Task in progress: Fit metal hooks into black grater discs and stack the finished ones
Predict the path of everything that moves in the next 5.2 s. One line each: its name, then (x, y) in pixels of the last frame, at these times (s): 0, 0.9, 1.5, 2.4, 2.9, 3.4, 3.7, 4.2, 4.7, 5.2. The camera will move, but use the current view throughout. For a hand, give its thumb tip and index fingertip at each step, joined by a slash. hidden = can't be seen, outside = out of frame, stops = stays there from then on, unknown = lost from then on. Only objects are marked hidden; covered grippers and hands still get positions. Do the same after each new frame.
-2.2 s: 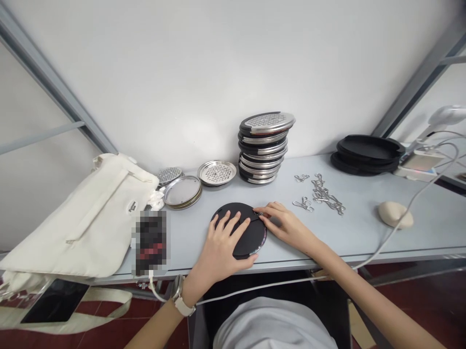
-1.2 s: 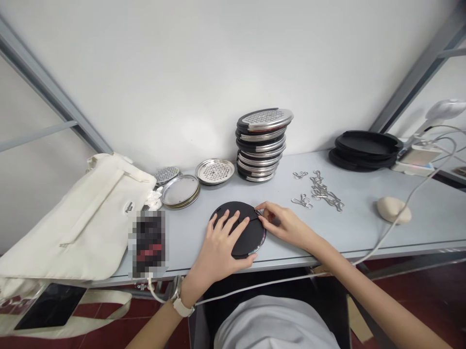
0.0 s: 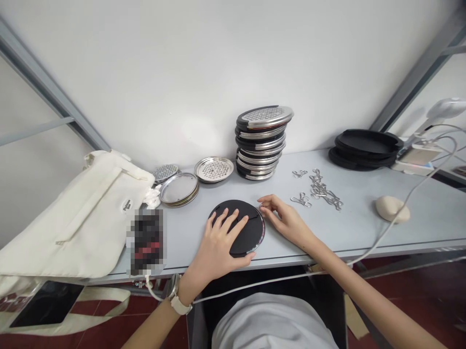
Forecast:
right hand: (263, 208)/(259, 204) (264, 209)/(260, 205) (260, 211)/(254, 210) (259, 216)/(256, 212) (260, 215)/(255, 211) (260, 215)/(255, 211) (261, 213)/(258, 215) (261, 211)/(256, 209) (262, 213)/(254, 211) (260, 217)/(255, 212)

